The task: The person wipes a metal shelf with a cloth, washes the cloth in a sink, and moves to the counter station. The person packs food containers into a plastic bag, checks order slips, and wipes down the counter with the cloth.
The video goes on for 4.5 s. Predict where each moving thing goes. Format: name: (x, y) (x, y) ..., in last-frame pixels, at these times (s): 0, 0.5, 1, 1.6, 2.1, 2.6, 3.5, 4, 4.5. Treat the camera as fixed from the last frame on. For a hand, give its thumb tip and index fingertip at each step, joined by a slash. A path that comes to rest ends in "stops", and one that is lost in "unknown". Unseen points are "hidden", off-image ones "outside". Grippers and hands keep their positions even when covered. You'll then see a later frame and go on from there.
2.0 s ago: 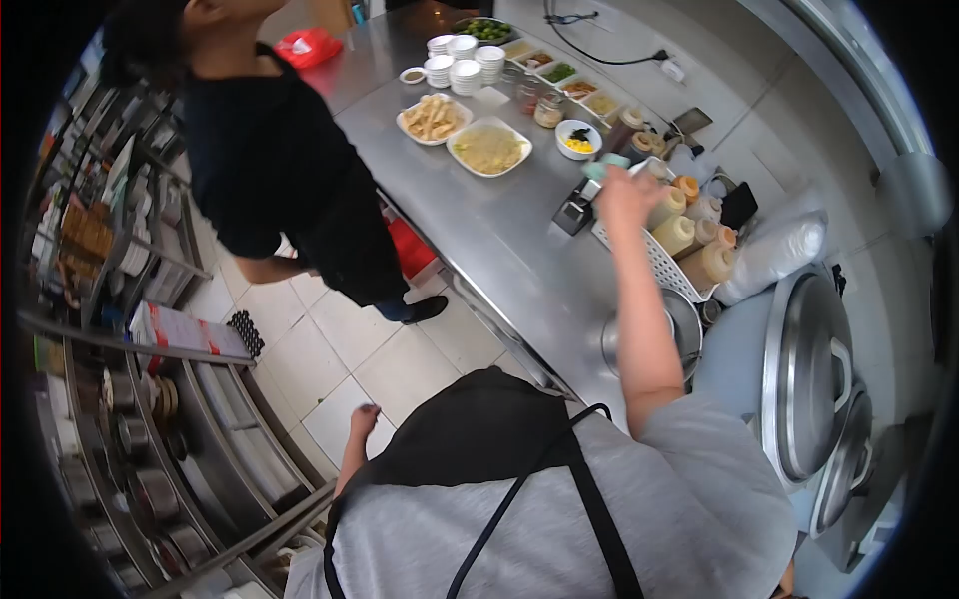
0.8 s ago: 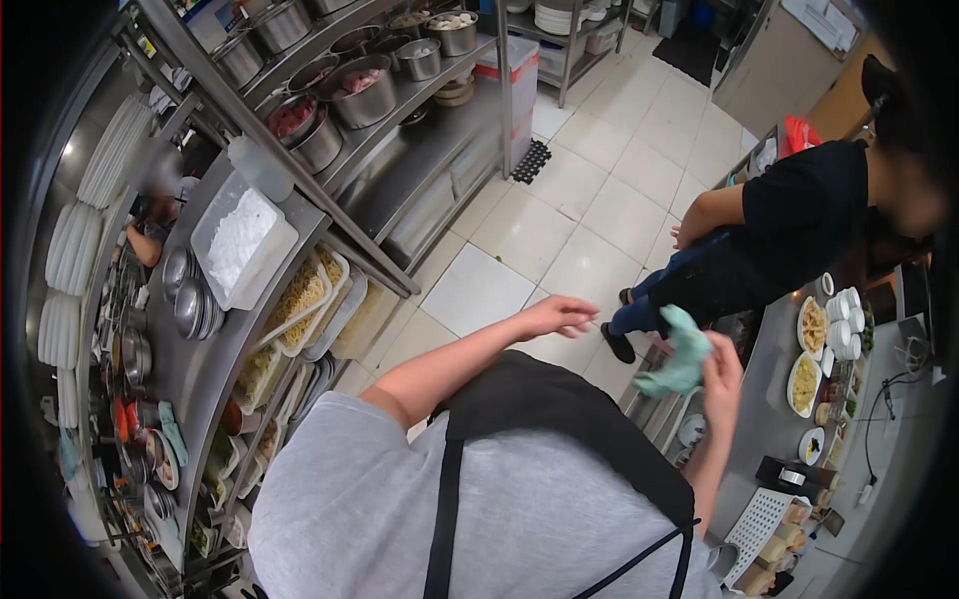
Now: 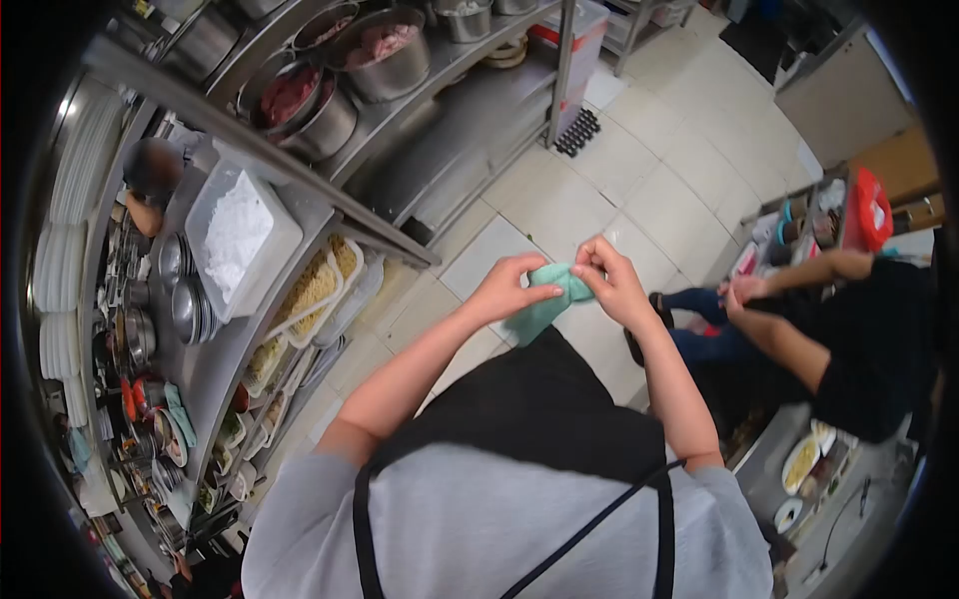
green cleaning cloth: (548, 295) (537, 179) (491, 103) (447, 142) (452, 158) (456, 146) (440, 169) (422, 220) (472, 112)
left hand: (560, 292)/(552, 274) (522, 209)/(513, 191) (459, 352)/(455, 356) (457, 348)/(457, 352) (450, 349)/(451, 357) (448, 344)/(448, 351) (443, 352)/(443, 359) (445, 355)/(445, 361) (460, 235)/(453, 227)
right hand: (578, 269)/(584, 265) (555, 167)/(537, 163) (482, 108)/(486, 95) (457, 139)/(451, 128) (460, 163)/(452, 152) (451, 169)/(444, 154) (432, 165)/(436, 161) (414, 224)/(416, 220) (456, 119)/(463, 106)

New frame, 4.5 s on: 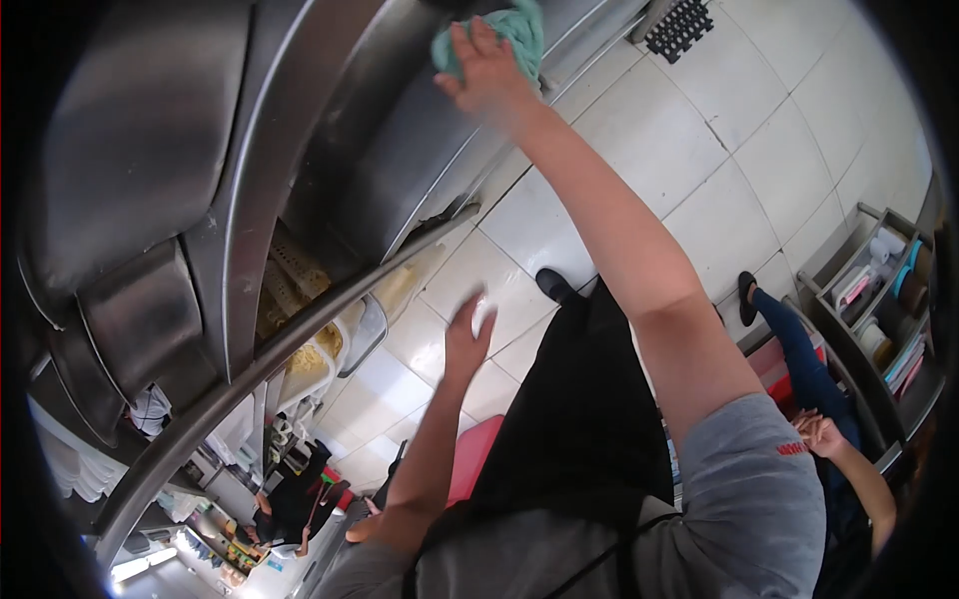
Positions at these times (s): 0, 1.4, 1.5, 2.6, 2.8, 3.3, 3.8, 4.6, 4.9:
green cleaning cloth: (498, 40) (328, 189) (355, 220) (389, 148) (338, 140) (472, 80) (318, 158) (364, 171) (394, 193)
left hand: (491, 313)/(480, 291) (339, 193)/(323, 195) (370, 225)/(347, 220) (411, 140)/(403, 134) (370, 116)/(360, 133) (529, 103)/(510, 112) (376, 107)/(353, 116) (394, 184)/(366, 169) (453, 195)/(422, 177)
right hand: (458, 64)/(471, 28) (680, 324)/(682, 322) (688, 333)/(691, 332) (704, 329)/(705, 325) (704, 321)/(705, 318) (670, 326)/(672, 325) (635, 331)/(646, 323) (587, 359)/(614, 325) (589, 359)/(616, 327)

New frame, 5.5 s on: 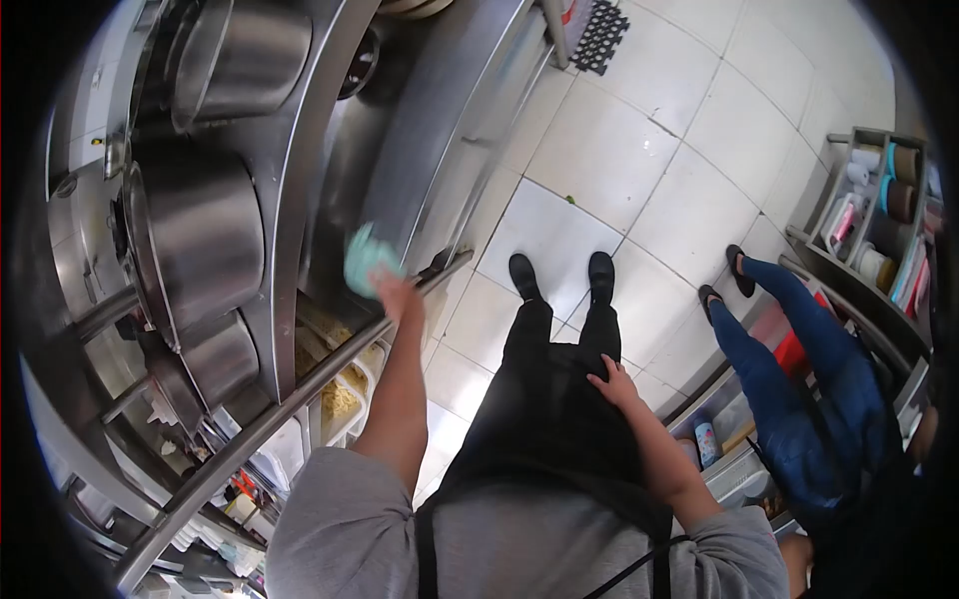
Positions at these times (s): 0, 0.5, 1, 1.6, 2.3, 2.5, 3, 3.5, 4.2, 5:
green cleaning cloth: (369, 262) (536, 145) hidden hidden hidden hidden hidden hidden hidden hidden
left hand: (410, 288)/(399, 272) (516, 178)/(530, 149) unknown
right hand: (587, 377)/(606, 353) (730, 356)/(738, 341) (911, 217)/(904, 183) unknown

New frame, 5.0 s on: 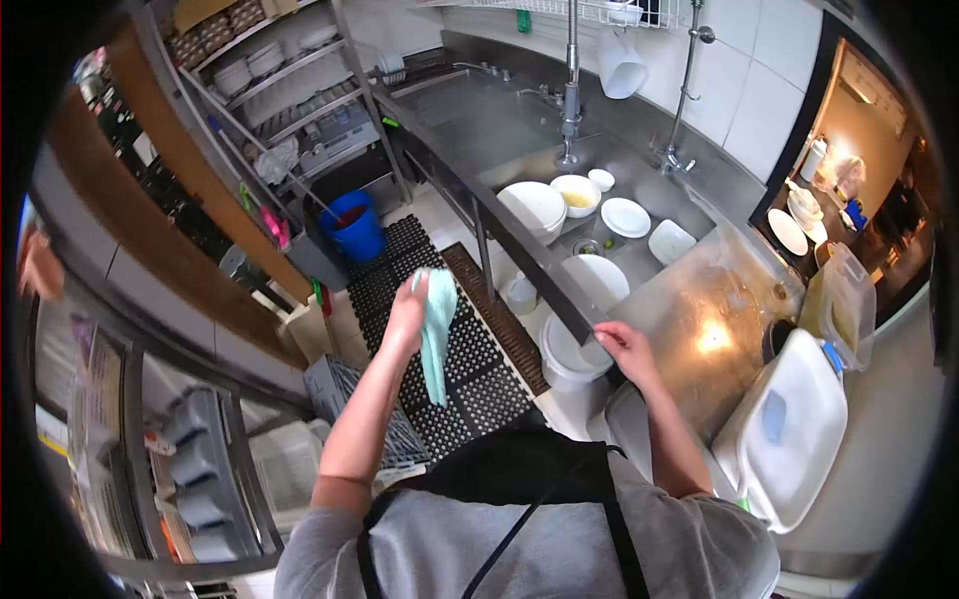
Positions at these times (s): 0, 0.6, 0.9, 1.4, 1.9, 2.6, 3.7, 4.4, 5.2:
green cleaning cloth: (436, 326) (482, 106) (496, 142) (499, 175) (530, 125) (605, 219) (630, 220) (598, 215) (583, 478)
left hand: (425, 273)/(439, 279) (481, 71)/(482, 79) (503, 148)/(503, 146) (508, 185)/(506, 185) (526, 97)/(535, 103) (624, 216)/(627, 232) (647, 192)/(633, 206) (635, 200)/(612, 196) (632, 504)/(615, 482)
right hand: (599, 337)/(597, 329) (627, 241)/(630, 237) (594, 221)/(602, 219) (554, 200)/(564, 201) (530, 153)/(544, 151) (588, 218)/(617, 207) (622, 222)/(637, 234) (585, 212)/(590, 219) (428, 527)/(433, 532)

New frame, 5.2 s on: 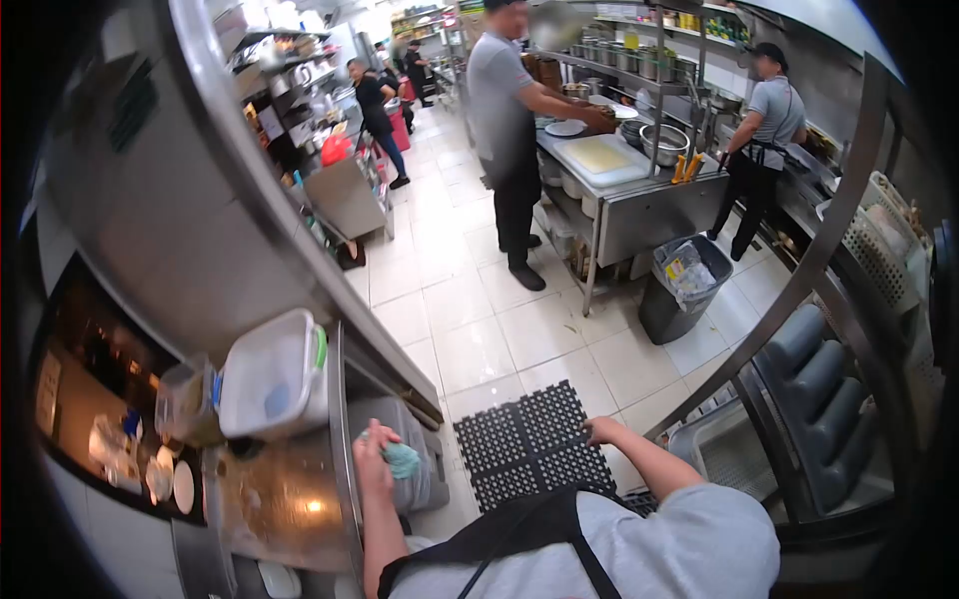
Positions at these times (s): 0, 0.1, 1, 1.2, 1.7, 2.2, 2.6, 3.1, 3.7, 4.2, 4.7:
green cleaning cloth: (399, 458) (424, 425) (430, 179) (426, 173) (374, 176) (375, 151) (355, 141) (347, 149) (366, 136) (367, 126) (377, 117)
left hand: (367, 420)/(375, 443) (403, 385)/(409, 409) (427, 169)/(427, 175) (417, 166)/(419, 163) (365, 180)/(364, 183) (368, 155)/(372, 154) (344, 145)/(345, 145) (328, 145)/(327, 144) (341, 134)/(340, 134) (362, 123)/(363, 122) (333, 137)/(333, 139)
right hand: (587, 439)/(585, 433) (585, 415)/(586, 413) (443, 194)/(430, 205) (437, 169)/(432, 174) (379, 168)/(379, 168) (377, 145)/(373, 143) (362, 139)/(356, 138) (350, 144)/(351, 147) (365, 133)/(367, 134) (376, 125)/(376, 123) (372, 121)/(373, 120)

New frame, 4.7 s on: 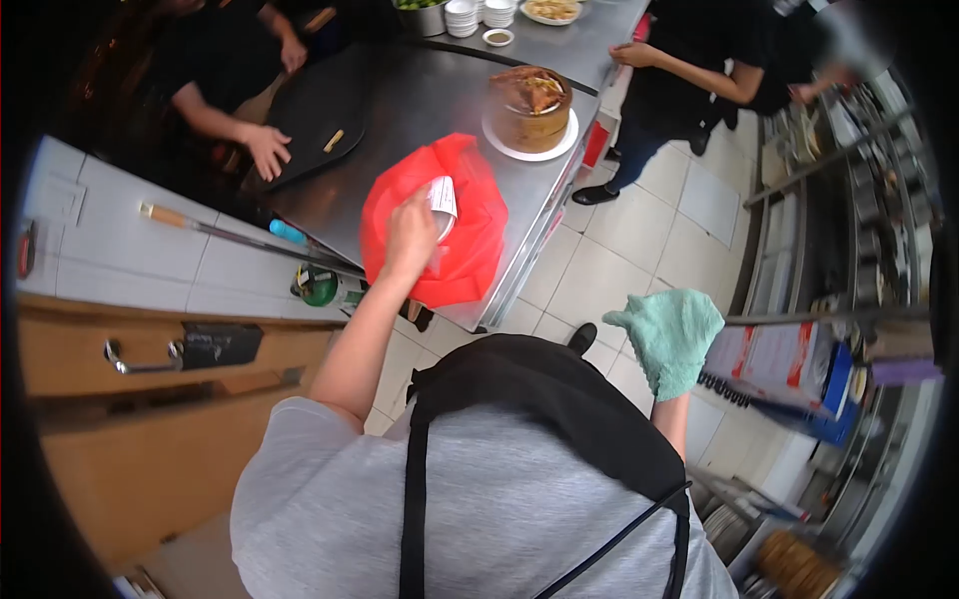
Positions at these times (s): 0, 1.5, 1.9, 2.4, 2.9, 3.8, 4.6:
green cleaning cloth: (670, 337) (674, 160) (685, 143) (664, 57) (676, 94) (722, 82) hidden
left hand: (430, 204)/(435, 200) (485, 138)/(473, 131) (624, 76)/(614, 70) (658, 38)/(665, 33) (664, 104)/(670, 84) (686, 157)/(673, 157) unknown
right hand: (640, 318)/(649, 312) (663, 141)/(660, 148) (674, 137)/(670, 145) (653, 47)/(636, 40) (661, 81)/(648, 74) (721, 72)/(719, 69) (653, 111)/(640, 106)

